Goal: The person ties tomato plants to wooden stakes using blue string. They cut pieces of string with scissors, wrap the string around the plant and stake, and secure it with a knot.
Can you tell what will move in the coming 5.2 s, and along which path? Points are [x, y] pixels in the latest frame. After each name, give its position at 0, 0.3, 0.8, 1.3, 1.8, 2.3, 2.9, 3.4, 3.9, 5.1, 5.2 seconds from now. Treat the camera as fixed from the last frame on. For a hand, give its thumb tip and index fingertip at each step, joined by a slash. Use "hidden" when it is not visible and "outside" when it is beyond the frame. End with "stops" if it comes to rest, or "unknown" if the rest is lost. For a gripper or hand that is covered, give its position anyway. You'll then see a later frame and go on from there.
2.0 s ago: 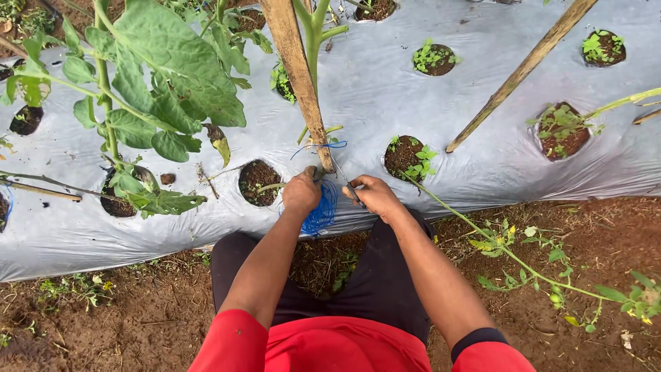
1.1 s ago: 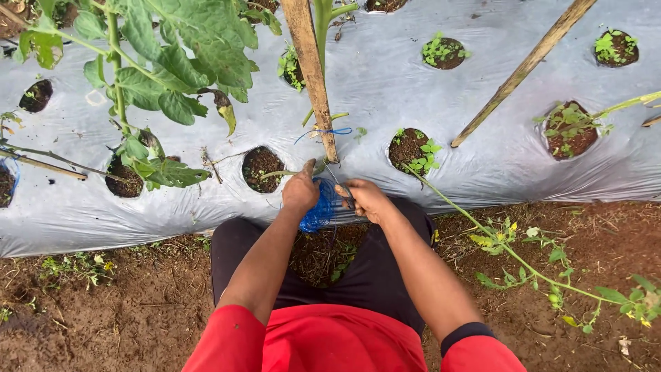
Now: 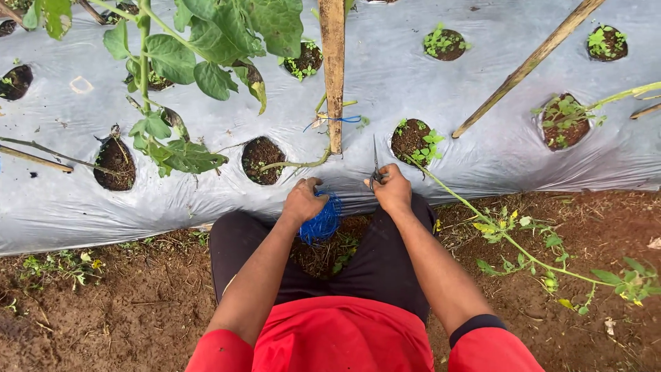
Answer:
scissors: [376, 170] [379, 135] stops
ball of blue string: [321, 219] [344, 219] [368, 215] [373, 215] [375, 212] [376, 206] [354, 205] [332, 194] [332, 206] [327, 248] [327, 248]
small green weed sprig: [429, 148] [429, 148] [430, 141] [422, 145] [420, 143] [408, 127] [390, 166] hidden hidden hidden hidden
left hand: [325, 196]/[321, 183] [351, 198]/[349, 181] [383, 196]/[382, 181] [393, 195]/[391, 183] [396, 191]/[393, 180] [388, 182]/[388, 168] [360, 177]/[357, 167] [330, 171]/[332, 164] [344, 186]/[345, 174] [340, 192]/[348, 180] [342, 163]/[346, 154]
right hand: [372, 182]/[379, 172] [382, 164]/[385, 151] [419, 154]/[422, 152] [423, 160]/[426, 146] [421, 154]/[426, 138] [404, 133]/[412, 119] [395, 171]/[390, 158] [360, 178]/[359, 169] [356, 178]/[355, 173] [402, 134]/[407, 141] [401, 120]/[408, 126]

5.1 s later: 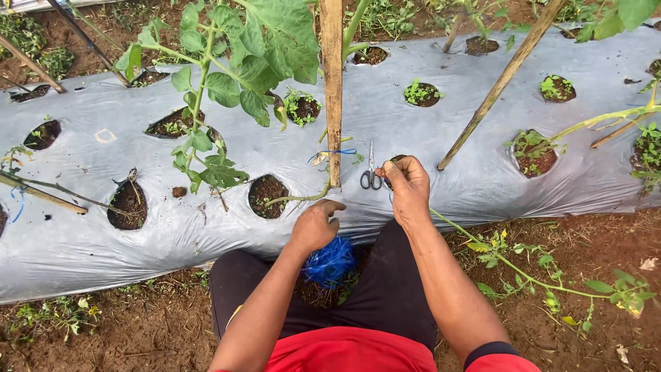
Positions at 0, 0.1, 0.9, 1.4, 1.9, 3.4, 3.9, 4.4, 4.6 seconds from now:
piece of blue string: hidden [381, 164] [368, 80] [371, 60] hidden outside outside outside outside
left hand: [336, 220]/[343, 209] [337, 192]/[340, 184] [316, 54]/[313, 33] [295, 38]/[296, 10] outside outside outside [313, 32]/[316, 45] [334, 32]/[327, 34]
right hand: [387, 163]/[392, 169] [385, 151]/[392, 156] [379, 81]/[369, 55] [377, 53]/[373, 41] outside outside [344, 5]/outside [347, 33]/[353, 44] [349, 52]/[346, 64]

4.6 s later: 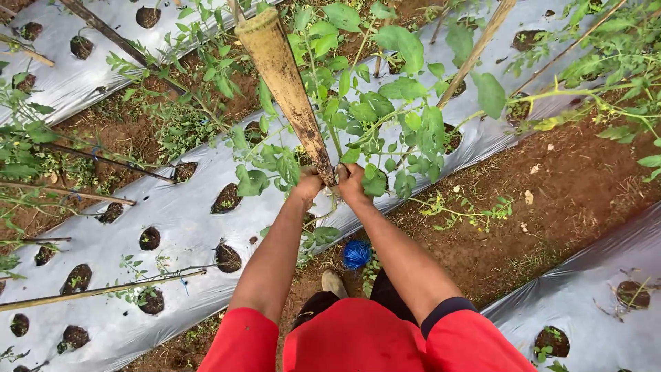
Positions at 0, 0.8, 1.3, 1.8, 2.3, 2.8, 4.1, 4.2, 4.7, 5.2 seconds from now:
piece of blue string: [334, 180] [334, 191] [329, 187] [327, 187] [328, 194] [329, 186] [325, 187] stops
left hand: [333, 172]/[330, 171] [329, 185]/[317, 189] [330, 185]/[331, 182] [334, 183]/[337, 183] [328, 188]/[333, 190] [332, 192]/[336, 190] [326, 187]/[327, 186] [329, 188]/[330, 185] [331, 194]/[332, 192] [327, 188]/[333, 191]
right hand: [338, 166]/[338, 170] [337, 195]/[338, 193] [332, 194]/[334, 196] [328, 186]/[330, 188] [333, 195]/[328, 191] [340, 188]/[323, 182] [335, 197]/[335, 197] [334, 196]/[334, 196] [329, 190]/[333, 187] [331, 192]/[326, 189]

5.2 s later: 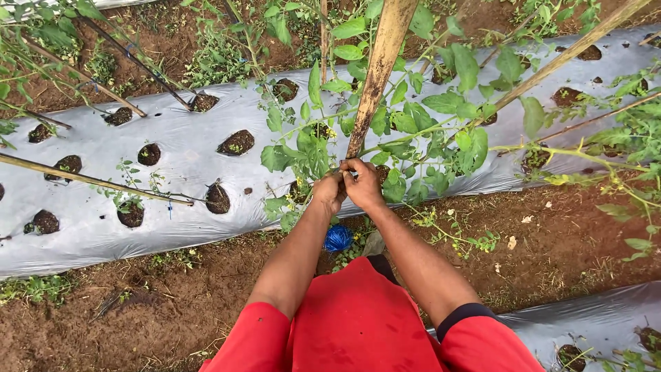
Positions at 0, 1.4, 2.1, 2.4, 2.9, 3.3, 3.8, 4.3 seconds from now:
piece of blue string: [344, 170] [349, 171] [348, 165] [347, 164] [354, 155] stops
left hand: [342, 169]/[346, 173] [346, 174]/[348, 175] [326, 165]/[327, 170] [328, 156]/[324, 164] [341, 220]/[345, 212] [328, 246]/[332, 239] [301, 272]/[300, 265] [314, 288]/[306, 287]
right hand: [346, 173]/[343, 169] [354, 175]/[354, 169] [359, 173]/[373, 163] [363, 168]/[370, 161] [360, 187]/[366, 183] [358, 206]/[357, 205] [345, 250]/[348, 247] [392, 261]/[393, 256]

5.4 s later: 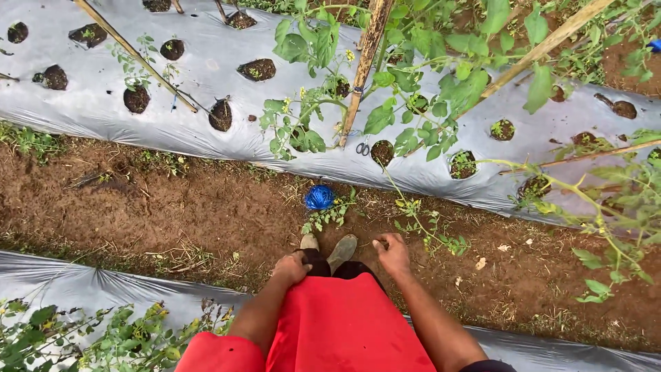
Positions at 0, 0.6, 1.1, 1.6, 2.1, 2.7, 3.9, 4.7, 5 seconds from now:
scissors: [364, 146] [364, 146] [364, 146] [364, 148] [376, 170] [394, 203] hidden [404, 157] [407, 163]
ball of blue string: [319, 197] [319, 197] [319, 201] [323, 200] [351, 182] [365, 196] [391, 205] stops
slender tomato plant with green fruit: [421, 227] [421, 227] [421, 227] [421, 227] [421, 227] [421, 227] [418, 174] [408, 153] [409, 137]
left hand: [311, 267]/[306, 263] [316, 226]/[309, 223] [330, 215]/[315, 204] [333, 210]/[325, 204] [357, 192]/[347, 182] [370, 208]/[365, 200] [406, 212]/[397, 200] [405, 150]/[404, 150] [400, 136]/[399, 129]
right hand: [375, 244]/[377, 240] [356, 207]/[358, 201] [355, 167]/[359, 160] [360, 160]/[360, 155] [370, 175]/[373, 175] [398, 208]/[406, 212] [403, 175]/[405, 164] [402, 156]/[403, 151] [415, 164]/[416, 160]

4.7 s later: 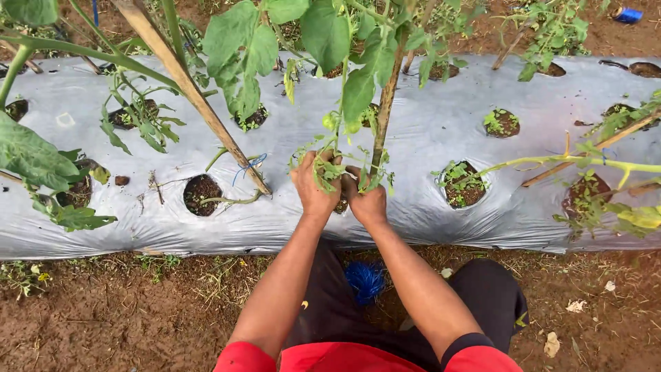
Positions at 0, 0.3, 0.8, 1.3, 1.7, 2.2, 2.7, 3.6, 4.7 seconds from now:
scissors: [350, 178] [362, 189] [379, 193] [373, 201] [363, 200] [370, 201] [378, 204] [399, 181] [394, 233]
slender tomato plant with green fruit: [334, 150] [334, 125] [376, 131] [376, 143] [369, 144] [369, 144] [368, 140] [374, 139] [374, 139]
left hand: [339, 157]/[336, 157] [329, 139]/[323, 126] [371, 148]/[363, 147] [343, 160]/[345, 141] [339, 171]/[339, 163] [345, 183]/[341, 179] [360, 188]/[362, 178] [380, 186]/[379, 194] [385, 239]/[377, 232]
right hand: [346, 177]/[346, 168] [375, 187]/[376, 180] [392, 193]/[392, 185] [382, 213]/[384, 194] [366, 212]/[367, 194] [374, 213]/[375, 199] [383, 211]/[378, 210] [400, 189]/[396, 181] [395, 247]/[399, 239]

